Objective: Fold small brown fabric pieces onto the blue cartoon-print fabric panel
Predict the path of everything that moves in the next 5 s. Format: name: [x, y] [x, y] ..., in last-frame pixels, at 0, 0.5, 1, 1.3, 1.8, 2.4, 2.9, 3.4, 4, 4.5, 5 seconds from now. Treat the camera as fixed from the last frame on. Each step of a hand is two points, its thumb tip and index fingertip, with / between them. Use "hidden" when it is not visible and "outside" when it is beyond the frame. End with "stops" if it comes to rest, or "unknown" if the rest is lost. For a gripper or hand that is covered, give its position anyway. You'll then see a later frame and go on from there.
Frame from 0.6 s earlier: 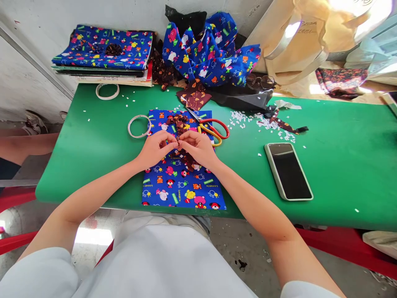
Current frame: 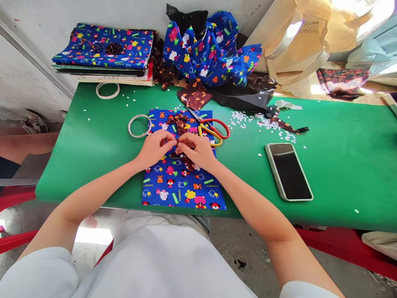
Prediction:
small brown fabric piece: [177, 143] [177, 143] [178, 144] [178, 144] [177, 144] [177, 144] [177, 145] [177, 145] [177, 142] [178, 145] [170, 132]
left hand: [175, 142]/[174, 145] [175, 142]/[174, 145] [176, 144]/[174, 146] [176, 144]/[174, 147] [176, 144]/[173, 148] [175, 144]/[173, 147] [175, 145]/[173, 147] [176, 146]/[174, 148] [176, 143]/[178, 145] [178, 145]/[176, 149] [170, 131]/[168, 138]
right hand: [178, 145]/[178, 145] [181, 146]/[178, 147] [180, 146]/[178, 147] [181, 145]/[178, 148] [181, 146]/[178, 148] [180, 146]/[178, 150] [180, 147]/[177, 151] [180, 146]/[180, 152] [188, 141]/[188, 146] [180, 146]/[181, 153] [185, 140]/[180, 143]

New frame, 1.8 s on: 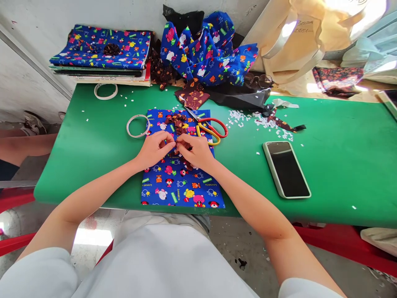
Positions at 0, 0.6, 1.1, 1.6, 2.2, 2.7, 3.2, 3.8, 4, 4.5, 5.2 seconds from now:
white tape roll: [138, 126] [138, 126] [138, 126] [138, 126] [138, 126] [138, 126] [138, 126] [138, 126] [138, 126] [138, 123] [152, 110]
small brown fabric piece: [176, 143] [176, 144] [175, 145] [175, 145] [175, 142] [177, 144] [168, 132] [166, 133] [165, 134] [162, 136] [162, 136]
left hand: [174, 144]/[171, 147] [173, 144]/[172, 147] [173, 145]/[172, 147] [174, 145]/[173, 148] [174, 143]/[176, 145] [176, 145]/[174, 149] [168, 131]/[167, 138] [165, 130]/[165, 130] [162, 130]/[164, 128] [146, 133]/[145, 133] [157, 124]/[155, 116]
right hand: [179, 145]/[176, 148] [178, 146]/[176, 149] [178, 147]/[176, 151] [179, 146]/[179, 151] [186, 141]/[186, 145] [179, 146]/[179, 152] [183, 139]/[179, 142] [176, 153]/[178, 156] [176, 151]/[178, 154] [171, 160]/[174, 159] [203, 130]/[208, 123]

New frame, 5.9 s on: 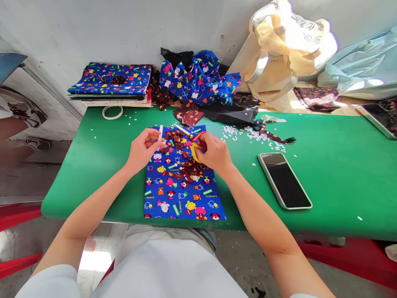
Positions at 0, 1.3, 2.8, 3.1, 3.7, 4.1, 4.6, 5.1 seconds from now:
white tape roll: [160, 137] [164, 136] [163, 136] [161, 135] [141, 136] [140, 139] stops
red and yellow scissors: [193, 140] [186, 145] [187, 148] [187, 147] [202, 136] [200, 139] [203, 141] [203, 141]
small brown fabric piece: hidden hidden hidden hidden [175, 174] [175, 174] [175, 171] [176, 165]
left hand: [163, 143]/[159, 136] [166, 149]/[164, 139] [164, 148]/[164, 139] [161, 146]/[164, 141] [149, 144]/[152, 138] [171, 171]/[173, 167] [170, 172]/[170, 172] [174, 167]/[173, 162]
right hand: [196, 147]/[197, 144] [186, 150]/[191, 146] [187, 151]/[194, 150] [185, 152]/[194, 150] [204, 140]/[208, 140] [202, 142]/[206, 139] [192, 144]/[193, 146] [177, 165]/[181, 169]

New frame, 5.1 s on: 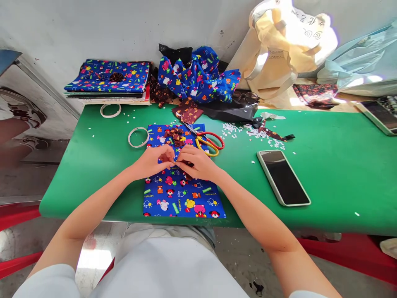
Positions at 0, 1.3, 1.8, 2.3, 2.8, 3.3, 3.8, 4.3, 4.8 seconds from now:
small brown fabric piece: [175, 163] [174, 156] [174, 154] [173, 154] [173, 155] [174, 155] [173, 156] [176, 158] [183, 151]
left hand: [173, 165]/[172, 160] [174, 155]/[172, 155] [175, 155]/[172, 155] [174, 153]/[172, 155] [175, 155]/[172, 156] [175, 155]/[172, 155] [170, 154]/[171, 157] [174, 159]/[175, 159] [181, 153]/[181, 159]
right hand: [176, 163]/[180, 167] [173, 157]/[176, 158] [173, 156]/[174, 156] [173, 156]/[172, 157] [174, 157]/[172, 159] [176, 156]/[173, 158] [176, 158]/[173, 158] [178, 159]/[178, 163] [185, 153]/[187, 159]

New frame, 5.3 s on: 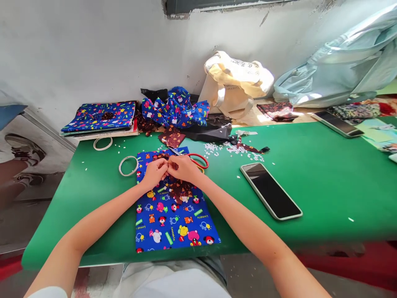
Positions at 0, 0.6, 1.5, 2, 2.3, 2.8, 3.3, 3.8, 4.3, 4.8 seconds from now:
right hand: [170, 166]/[173, 170] [174, 168]/[175, 172] [175, 166]/[177, 171] [174, 166]/[174, 167] [174, 166]/[174, 170] [174, 166]/[174, 171] [175, 165]/[176, 169] [185, 152]/[184, 157] [206, 144]/[208, 150] [179, 160]/[181, 160]

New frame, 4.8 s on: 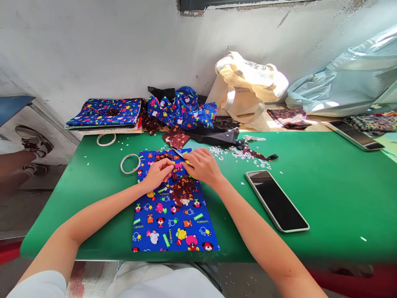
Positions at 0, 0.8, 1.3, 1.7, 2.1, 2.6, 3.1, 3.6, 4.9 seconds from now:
left hand: [175, 165]/[172, 169] [174, 164]/[171, 168] [174, 165]/[174, 167] [173, 166]/[174, 167] [173, 166]/[174, 167] [173, 166]/[176, 167] [174, 166]/[176, 166] [167, 168]/[170, 170] [137, 170]/[137, 171]
right hand: [182, 161]/[183, 161] [173, 177]/[170, 178] [174, 167]/[176, 168] [174, 166]/[179, 167] [173, 167]/[179, 168] [173, 167]/[179, 168] [176, 164]/[177, 167] [178, 161]/[179, 163] [169, 177]/[164, 168]

